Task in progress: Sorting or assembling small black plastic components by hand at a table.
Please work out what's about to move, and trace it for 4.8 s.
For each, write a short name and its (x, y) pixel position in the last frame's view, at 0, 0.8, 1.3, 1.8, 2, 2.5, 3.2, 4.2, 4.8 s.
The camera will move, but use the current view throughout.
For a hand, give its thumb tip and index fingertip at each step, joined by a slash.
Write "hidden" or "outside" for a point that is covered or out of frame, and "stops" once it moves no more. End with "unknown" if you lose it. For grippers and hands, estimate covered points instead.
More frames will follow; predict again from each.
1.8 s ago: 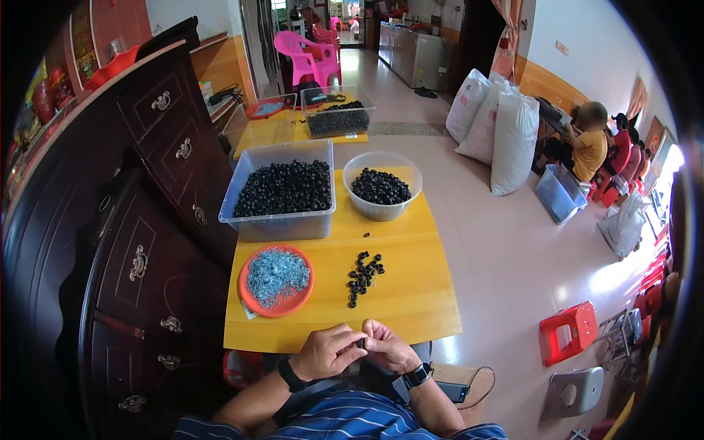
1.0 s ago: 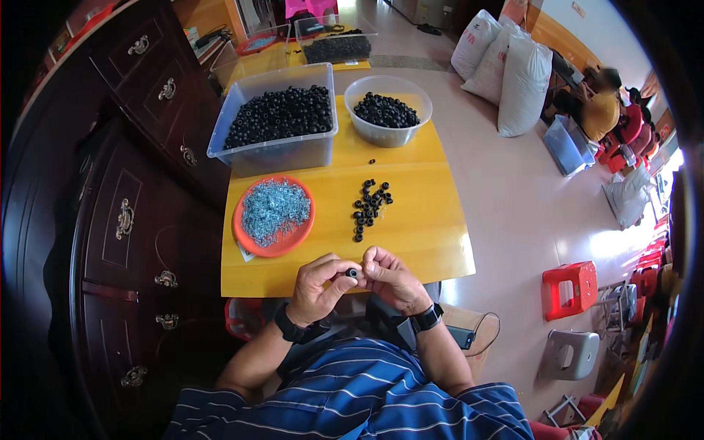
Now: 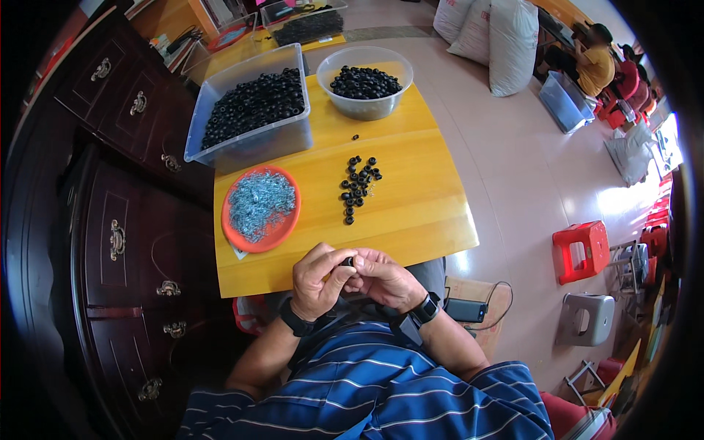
small black plastic ring: (348, 262) (341, 276) (364, 259) hidden hidden hidden hidden hidden hidden
left hand: (356, 266)/(353, 251) (348, 281)/(347, 267) (350, 279)/(346, 261) (324, 277)/(326, 274) (322, 278)/(323, 275) (337, 298)/(338, 295) (310, 308)/(310, 304) (309, 278)/(309, 272) (335, 253)/(333, 241)
right hand: (358, 255)/(341, 260) (351, 272)/(339, 274) (372, 250)/(363, 255) (390, 90)/(386, 91) (403, 149)/(395, 150) (458, 261)/(449, 262) (461, 208)/(452, 209) (422, 207)/(413, 205) (415, 205)/(405, 205)

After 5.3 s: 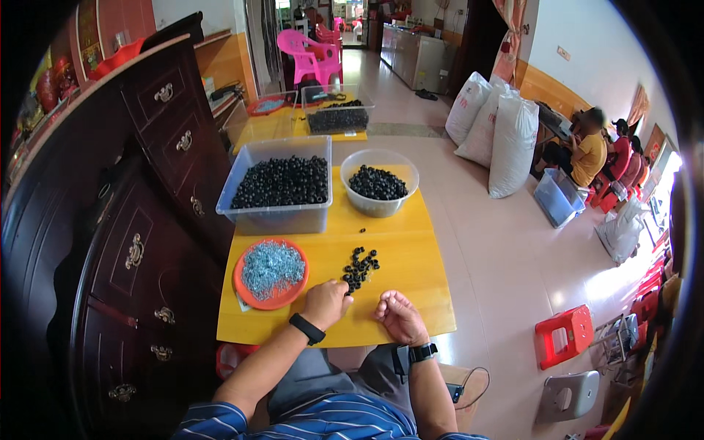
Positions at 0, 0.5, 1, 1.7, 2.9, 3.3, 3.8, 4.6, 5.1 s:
small black plastic ring: (348, 293) (371, 307) (383, 302) (381, 299) (383, 297) (383, 298) (377, 306) (385, 299) (385, 299)
left hand: (351, 300)/(342, 296) (373, 312)/(369, 307) (364, 286)/(365, 278) (356, 283)/(356, 279) (373, 286)/(371, 284) (378, 300)/(377, 297) (375, 311)/(371, 305) (359, 290)/(356, 288) (342, 273)/(338, 273)
right hand: (393, 296)/(385, 296) (382, 300)/(375, 299) (387, 302)/(380, 294) (386, 302)/(379, 294) (389, 300)/(383, 292) (387, 299)/(380, 293) (382, 306)/(376, 302) (391, 301)/(385, 295) (391, 300)/(385, 294)

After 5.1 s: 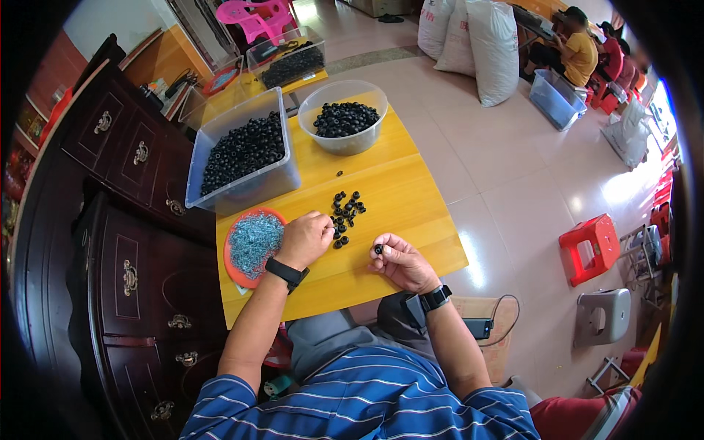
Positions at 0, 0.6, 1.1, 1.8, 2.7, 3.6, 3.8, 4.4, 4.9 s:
small black plastic ring: (378, 250) (380, 249) (381, 252) (381, 248) (380, 250) (374, 242) (372, 246) (363, 252) (354, 258)
left hand: (330, 229)/(327, 229) (337, 225)/(337, 222) (355, 230)/(351, 228) (353, 226)/(355, 221) (365, 254)/(364, 251) (381, 285)/(384, 276) (380, 286)/(382, 276) (368, 291)/(373, 282) (363, 292)/(363, 286)
right hand: (387, 248)/(379, 242) (389, 247)/(380, 242) (390, 250)/(382, 245) (391, 245)/(381, 241) (388, 247)/(380, 245) (383, 242)/(373, 239) (380, 246)/(370, 243) (372, 253)/(363, 248) (364, 258)/(355, 254)

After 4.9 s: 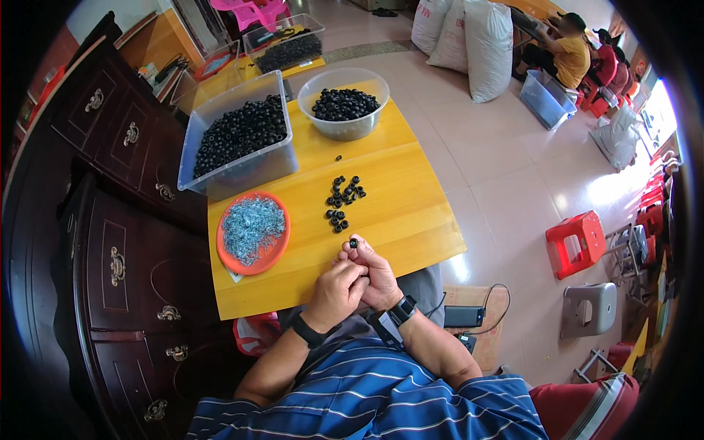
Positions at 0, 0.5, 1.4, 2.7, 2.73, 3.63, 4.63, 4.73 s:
small black plastic ring: (353, 243) (352, 248) (343, 258) (342, 271) (342, 272) (337, 278) (343, 276) (343, 275)
left hand: (363, 278)/(364, 271) (338, 265)/(336, 260) (335, 258)/(333, 256) (345, 282)/(343, 262) (346, 284)/(344, 264) (347, 286)/(339, 271) (346, 285)/(344, 266) (348, 285)/(346, 266)
right hand: (363, 243)/(355, 239) (362, 251)/(353, 243) (354, 253)/(345, 248) (352, 262)/(345, 257) (352, 262)/(346, 258) (344, 273)/(346, 269) (354, 265)/(345, 278) (351, 264)/(343, 278)

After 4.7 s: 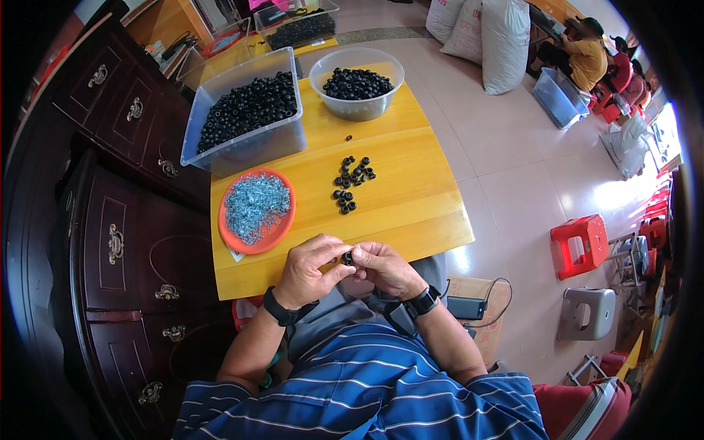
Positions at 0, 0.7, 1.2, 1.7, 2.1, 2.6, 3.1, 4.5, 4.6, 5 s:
right hand: (356, 248)/(348, 262) (359, 249)/(349, 261) (359, 250)/(344, 256) (357, 251)/(350, 259) (358, 255)/(349, 261) (356, 256)/(348, 262) (357, 260)/(348, 266) (351, 253)/(345, 259) (349, 252)/(342, 259) (352, 243)/(348, 247)

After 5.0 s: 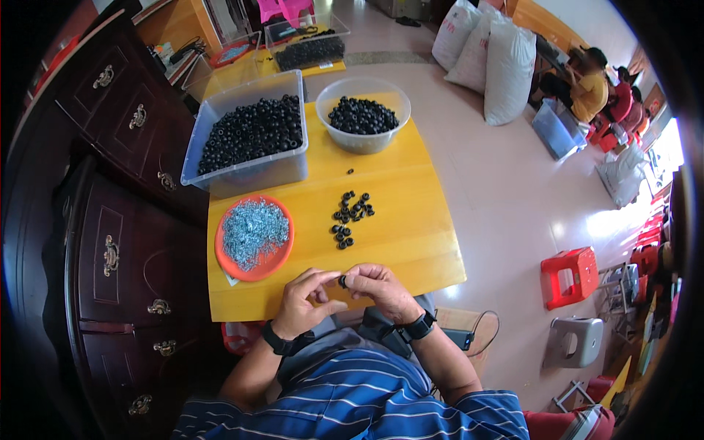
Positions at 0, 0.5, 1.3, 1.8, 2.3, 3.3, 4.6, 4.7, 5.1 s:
small black plastic ring: (349, 242) (349, 242) (349, 242) (349, 242) (349, 242) (374, 240) (358, 270) stops
left hand: (344, 301)/(340, 281) (324, 291)/(323, 285) (335, 226)/(335, 225) (343, 229)/(338, 224) (350, 226)/(346, 224) (338, 263)/(338, 260) (350, 266)/(356, 259) stops
right hand: (349, 278)/(345, 281) (388, 126)/(388, 122) (368, 244)/(365, 239) (366, 243)/(363, 238) (368, 242)/(364, 237) (380, 239)/(375, 235) (367, 263)/(358, 266) stops

